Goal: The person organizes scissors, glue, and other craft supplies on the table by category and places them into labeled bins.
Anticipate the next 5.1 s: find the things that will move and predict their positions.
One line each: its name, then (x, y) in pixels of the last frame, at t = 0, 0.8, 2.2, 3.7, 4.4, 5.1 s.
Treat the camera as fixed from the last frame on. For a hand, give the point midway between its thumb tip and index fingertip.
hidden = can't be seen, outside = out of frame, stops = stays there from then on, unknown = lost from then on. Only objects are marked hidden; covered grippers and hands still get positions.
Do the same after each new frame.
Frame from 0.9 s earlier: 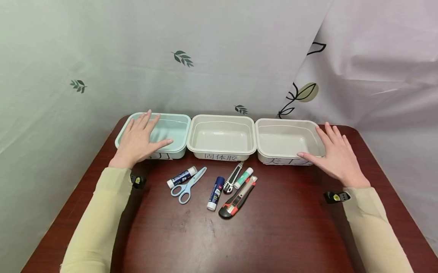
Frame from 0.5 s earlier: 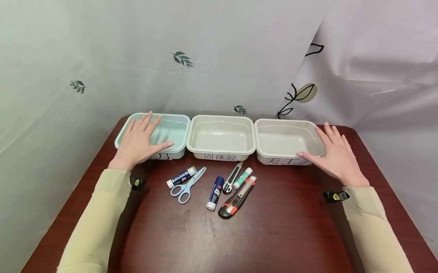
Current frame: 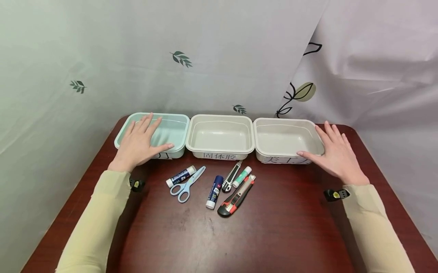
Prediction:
light blue scissors: (188, 184) (188, 184) (188, 184) (194, 189) (193, 183) (160, 121)

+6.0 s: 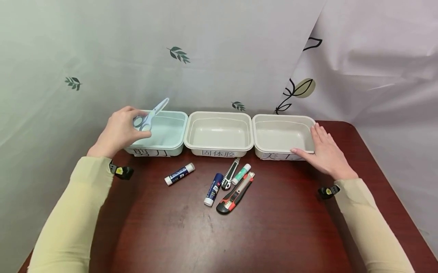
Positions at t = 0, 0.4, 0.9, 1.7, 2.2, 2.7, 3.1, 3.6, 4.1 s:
light blue scissors: (151, 115) (151, 121) (152, 125) (153, 137) stops
left hand: (141, 123) (142, 127) (142, 130) (142, 129) (143, 127) (145, 128) (152, 130) (160, 138) (174, 153)

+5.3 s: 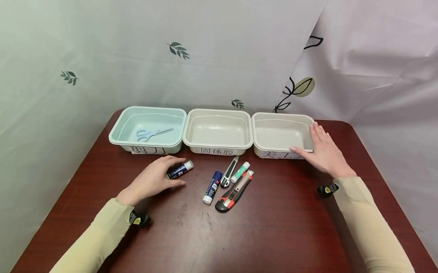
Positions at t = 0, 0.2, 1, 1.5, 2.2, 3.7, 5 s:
navy glue stick with white ends: (179, 171) (179, 170) (180, 171) (181, 170) (186, 156) (213, 132) (237, 123)
left hand: (181, 172) (179, 172) (179, 171) (179, 170) (186, 157) (211, 130) (234, 118)

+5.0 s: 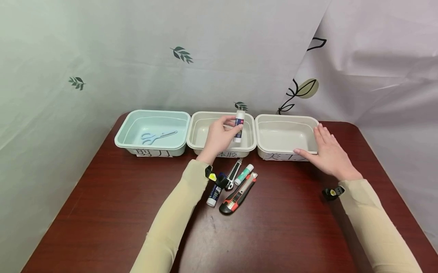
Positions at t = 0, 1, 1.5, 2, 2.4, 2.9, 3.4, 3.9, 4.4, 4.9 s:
navy glue stick with white ends: (239, 126) (239, 141) stops
left hand: (237, 120) (237, 116) (237, 116) (232, 116) (230, 118) (229, 123) (223, 137) (221, 159) (219, 180) (217, 190)

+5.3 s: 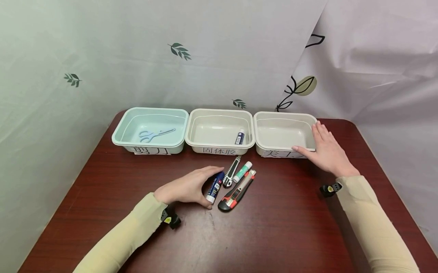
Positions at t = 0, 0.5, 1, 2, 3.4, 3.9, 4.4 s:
navy glue stick with blue cap: (216, 187) (216, 187) (215, 187) (216, 183) (219, 159) (222, 149) (226, 135)
left hand: (215, 188) (215, 188) (215, 189) (216, 185) (218, 160) (223, 149) (226, 136)

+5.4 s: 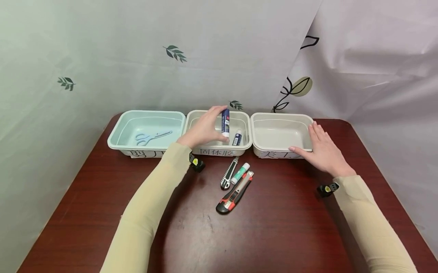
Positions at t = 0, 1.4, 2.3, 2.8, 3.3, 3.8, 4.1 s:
navy glue stick with blue cap: (225, 124) (230, 136) stops
left hand: (225, 122) (225, 124) (225, 131) (228, 140) (232, 151) (233, 160) (235, 163)

